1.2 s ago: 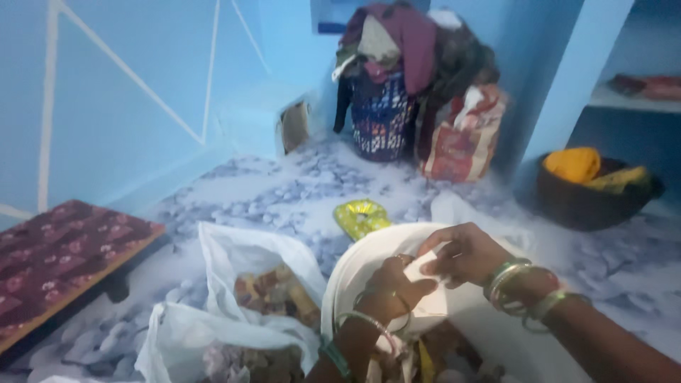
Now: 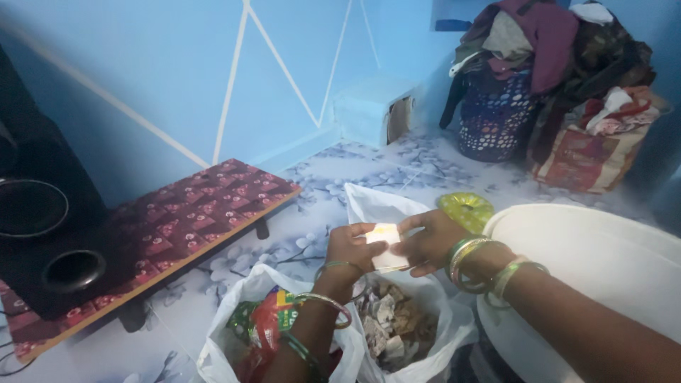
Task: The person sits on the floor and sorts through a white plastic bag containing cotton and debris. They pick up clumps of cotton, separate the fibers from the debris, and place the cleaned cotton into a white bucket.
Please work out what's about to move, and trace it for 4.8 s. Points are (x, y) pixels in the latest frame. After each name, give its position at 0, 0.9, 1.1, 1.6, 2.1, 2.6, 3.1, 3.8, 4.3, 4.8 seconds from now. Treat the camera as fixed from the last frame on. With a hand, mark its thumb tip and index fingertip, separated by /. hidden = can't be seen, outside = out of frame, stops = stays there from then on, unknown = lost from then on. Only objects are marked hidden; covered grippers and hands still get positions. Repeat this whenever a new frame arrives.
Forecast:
small flat white carton piece: (386, 247) hidden hidden (397, 328) stops
crumpled white paper: hidden (614, 370) (614, 370) (614, 370) (585, 309) (558, 250) (558, 226) (576, 217) (573, 224) (590, 226)
left hand: (384, 245)/(381, 232) (506, 225)/(501, 223) (559, 246)/(546, 249) (583, 280)/(557, 275) (573, 294)/(549, 276) (571, 259)/(552, 230) (563, 212)/(541, 198) (548, 213)/(542, 195) (579, 224)/(566, 209) (588, 235)/(581, 192)
right hand: (397, 248)/(400, 240) (505, 226)/(498, 221) (565, 252)/(545, 247) (610, 349)/(566, 328) (595, 347)/(569, 332) (566, 226)/(562, 233) (586, 235)/(579, 228) (629, 220)/(623, 211) (600, 224)/(590, 216) (591, 226)/(583, 210)

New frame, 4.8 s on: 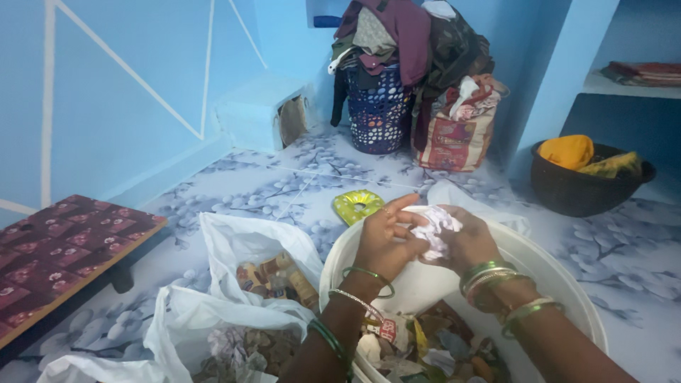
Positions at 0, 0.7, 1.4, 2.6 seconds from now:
crumpled white paper: (434, 229) (436, 217) (350, 233) (210, 349)
left hand: (428, 243)/(420, 196) (432, 228)/(429, 210) (343, 236)/(335, 226) (423, 255)/(418, 254)
right hand: (436, 228)/(431, 211) (443, 221)/(436, 215) (360, 228)/(346, 221) (420, 251)/(411, 245)

